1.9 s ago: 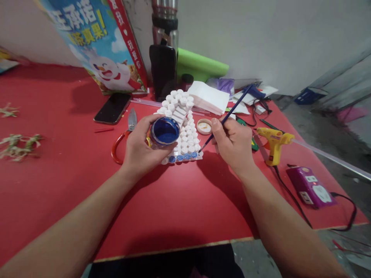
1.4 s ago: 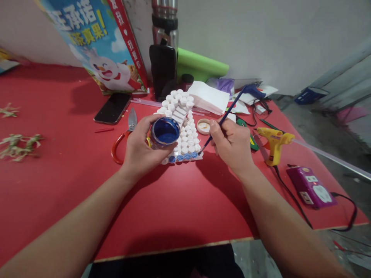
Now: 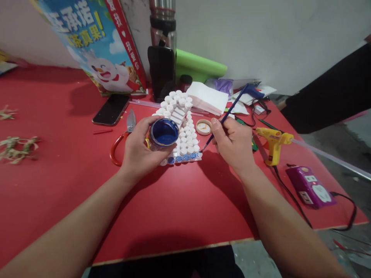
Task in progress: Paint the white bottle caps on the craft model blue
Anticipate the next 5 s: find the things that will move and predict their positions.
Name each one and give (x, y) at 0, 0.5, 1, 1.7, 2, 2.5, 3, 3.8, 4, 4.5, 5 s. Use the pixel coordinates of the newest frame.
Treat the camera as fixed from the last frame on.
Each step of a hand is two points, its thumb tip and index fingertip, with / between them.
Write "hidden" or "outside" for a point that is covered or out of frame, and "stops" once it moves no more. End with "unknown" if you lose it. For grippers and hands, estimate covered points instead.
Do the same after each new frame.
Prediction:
small jar of blue paint: (165, 134) (164, 135) (164, 135) (165, 134) (165, 135) (164, 135) (164, 135) (167, 138) (167, 139) (179, 151) (178, 150)
thin blue paintbrush: (224, 119) (225, 118) (225, 119) (228, 117) (229, 117) (224, 119) (222, 119) (230, 116) (243, 113) (255, 110) (240, 120)
left hand: (172, 143)/(163, 121) (172, 143)/(163, 121) (172, 143)/(163, 121) (172, 143)/(164, 120) (172, 143)/(163, 120) (172, 143)/(164, 120) (172, 143)/(164, 121) (177, 147)/(168, 124) (177, 149)/(168, 125) (190, 162)/(188, 139) (189, 161)/(185, 139)
right hand: (210, 117)/(222, 139) (212, 116)/(225, 138) (213, 116)/(227, 138) (213, 117)/(226, 137) (214, 118)/(225, 138) (210, 117)/(224, 139) (209, 119)/(219, 140) (215, 113)/(224, 138) (228, 107)/(225, 133) (236, 105)/(221, 118) (224, 111)/(215, 109)

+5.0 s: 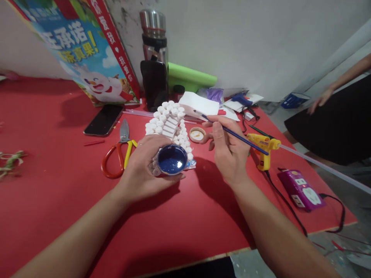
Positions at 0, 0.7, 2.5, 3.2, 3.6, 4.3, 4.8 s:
small jar of blue paint: (172, 161) (171, 159) hidden (181, 168) stops
thin blue paintbrush: (230, 131) (251, 121) (145, 191) (277, 128) (253, 127) (236, 131) (236, 132)
left hand: (183, 171)/(179, 150) (181, 166)/(177, 148) (194, 192)/(196, 173) (182, 176)/(188, 156) (183, 174)/(188, 153) (179, 175)/(188, 154) (182, 175)/(188, 154)
right hand: (215, 123)/(206, 121) (249, 110)/(226, 123) (150, 174)/(116, 168) (269, 113)/(236, 146) (218, 130)/(219, 151) (200, 137)/(204, 155) (203, 135)/(207, 153)

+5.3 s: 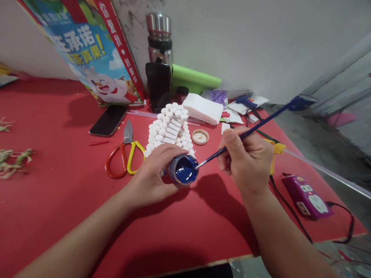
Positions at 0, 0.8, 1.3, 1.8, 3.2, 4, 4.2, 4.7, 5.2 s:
small jar of blue paint: (183, 170) (191, 203) (196, 211) (192, 210) (192, 206) (190, 204) stops
thin blue paintbrush: (245, 135) (251, 131) (233, 139) (230, 143) (228, 143) (246, 139) (241, 140) stops
left hand: (188, 179)/(190, 157) (189, 227)/(198, 198) (199, 242)/(207, 206) (191, 234)/(201, 206) (193, 231)/(201, 201) unknown
right hand: (225, 124)/(224, 149) (251, 106)/(241, 134) (217, 130)/(220, 151) (214, 133)/(217, 154) (213, 133)/(217, 155) (234, 126)/(230, 148) (230, 126)/(230, 148) (230, 127)/(228, 149) (228, 128)/(227, 152)

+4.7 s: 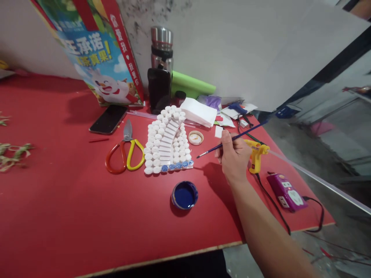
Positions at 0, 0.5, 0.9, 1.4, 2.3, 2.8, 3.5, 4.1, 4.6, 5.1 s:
small jar of blue paint: (185, 196) (185, 196) (185, 196) (185, 195) (184, 196) (183, 196) (170, 156) (165, 158) stops
thin blue paintbrush: (232, 139) (231, 139) (222, 143) (224, 142) (222, 142) stops
right hand: (222, 128)/(220, 147) (220, 129)/(219, 150) (208, 135)/(209, 153) (210, 133)/(211, 153) (208, 134)/(208, 150) (209, 133)/(210, 152) (212, 132)/(212, 153) (212, 133)/(212, 153) (209, 135)/(211, 154) (207, 135)/(208, 153)

